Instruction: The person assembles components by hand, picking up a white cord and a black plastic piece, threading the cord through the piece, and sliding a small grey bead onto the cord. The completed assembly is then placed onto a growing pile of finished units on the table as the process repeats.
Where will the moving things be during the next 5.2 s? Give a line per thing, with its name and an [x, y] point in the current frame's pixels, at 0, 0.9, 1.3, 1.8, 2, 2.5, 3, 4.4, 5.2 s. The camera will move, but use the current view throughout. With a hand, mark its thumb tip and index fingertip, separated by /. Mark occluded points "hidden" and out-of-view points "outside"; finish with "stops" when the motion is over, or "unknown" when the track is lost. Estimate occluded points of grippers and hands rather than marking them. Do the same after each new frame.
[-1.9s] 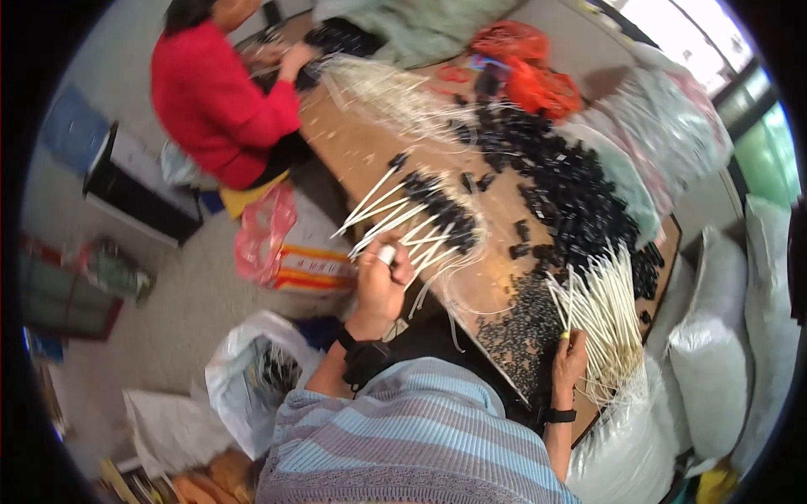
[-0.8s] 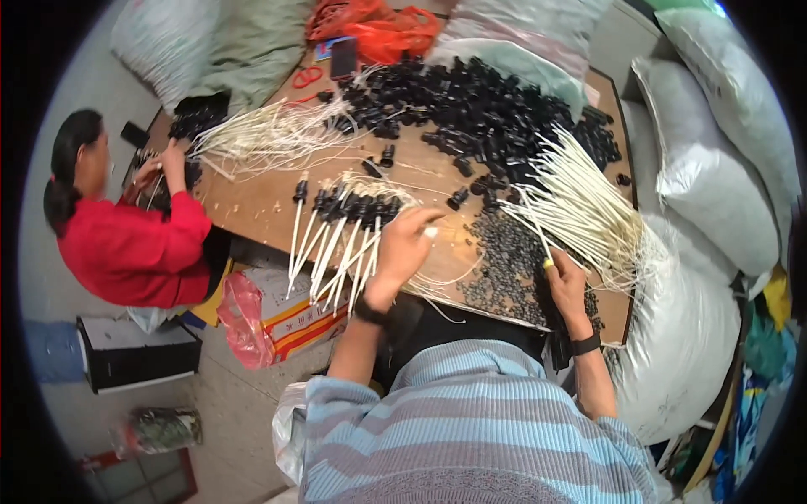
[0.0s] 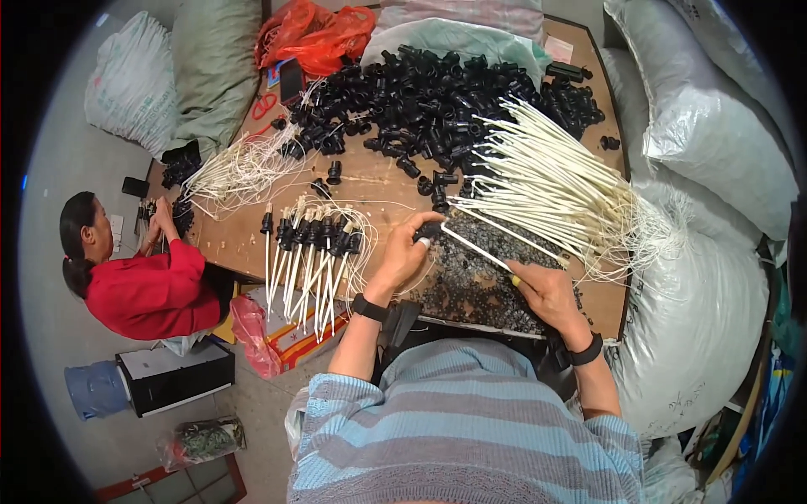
white corded stick: [483, 252] [444, 273] [438, 268] [432, 277] [404, 282] [400, 287] [407, 281] stops
black plastic socket piece: [429, 232] [443, 249] [450, 257] [450, 263] [449, 262] [461, 273] [445, 260] [456, 268] [456, 268]
left hand: [423, 242]/[440, 220] [459, 274]/[476, 264] [452, 263]/[454, 257] [448, 277]/[452, 259] [433, 273]/[448, 252] [444, 279]/[460, 262] [435, 268]/[444, 252] [440, 274]/[451, 261] [440, 277]/[452, 260]
right hand: [519, 283]/[510, 262] [512, 271]/[513, 250] [469, 287]/[472, 278] [479, 284]/[477, 275] [486, 272]/[482, 260] [479, 278]/[476, 270] [488, 272]/[483, 263] stops

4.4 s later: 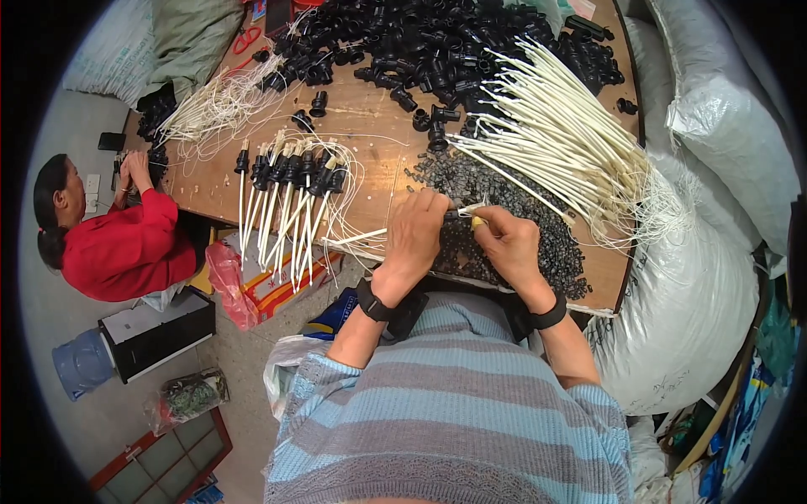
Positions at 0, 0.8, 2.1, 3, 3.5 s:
white corded stick: [397, 229] [397, 231] [394, 231] [399, 242] [382, 244]
black plastic socket piece: [450, 214] [449, 214] [449, 227] [453, 233] hidden
left hand: [431, 220]/[445, 206] [431, 222]/[446, 205] [440, 227]/[443, 219] [442, 238]/[449, 227] [444, 229]/[455, 229]
right hand: [479, 222]/[477, 211] [483, 226]/[479, 214] [464, 236]/[460, 218] [469, 227]/[466, 224] [462, 236]/[451, 226]

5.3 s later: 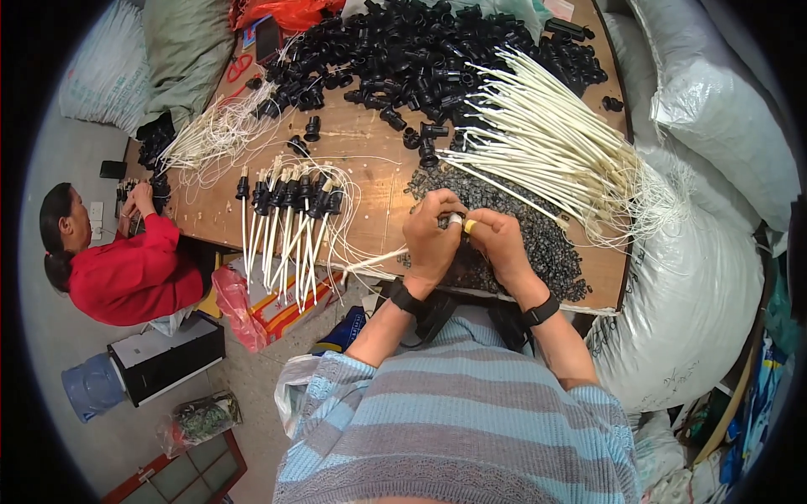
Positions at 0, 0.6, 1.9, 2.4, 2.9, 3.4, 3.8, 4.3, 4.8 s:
white corded stick: [406, 249] [406, 245] [364, 261] [352, 280] [431, 293] [427, 295] [341, 298] [258, 225] [240, 229]
black plastic socket piece: [450, 222] [463, 233] hidden [411, 258] [431, 293] [431, 291] [382, 273] [257, 185] [245, 190]
left hand: [449, 216]/[453, 199] [457, 232]/[468, 215] [428, 260]/[433, 250] [408, 264]/[417, 238] [433, 300]/[448, 297] [440, 288]/[449, 290] [385, 276]/[387, 258] [255, 195]/[250, 183] [426, 167]/[427, 150]
right hand: [466, 223]/[461, 224] [484, 222]/[476, 217] [443, 266]/[454, 257] [426, 266]/[436, 251] [439, 294]/[442, 293] [442, 284]/[457, 290] [459, 269]/[458, 262] [448, 269]/[445, 252] [539, 220]/[543, 216]

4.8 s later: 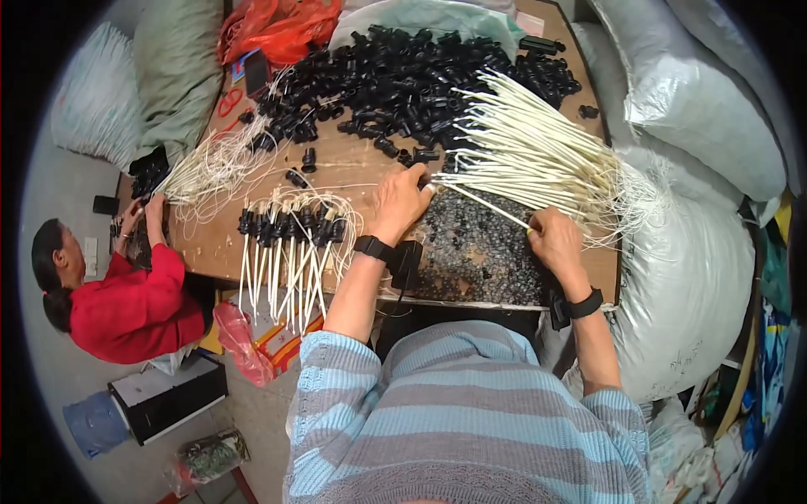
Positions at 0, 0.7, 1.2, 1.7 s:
white corded stick: [487, 204] [460, 224] [418, 253] [399, 244]
black plastic socket piece: [422, 181] [397, 215] [404, 221] [412, 229]
left hand: [422, 190]/[421, 174] [400, 225]/[408, 202] [453, 258]/[471, 238] [428, 239]/[427, 224]
right hand: [532, 230]/[535, 226] [510, 251]/[500, 236] [484, 246]/[493, 243] [468, 257]/[468, 241]

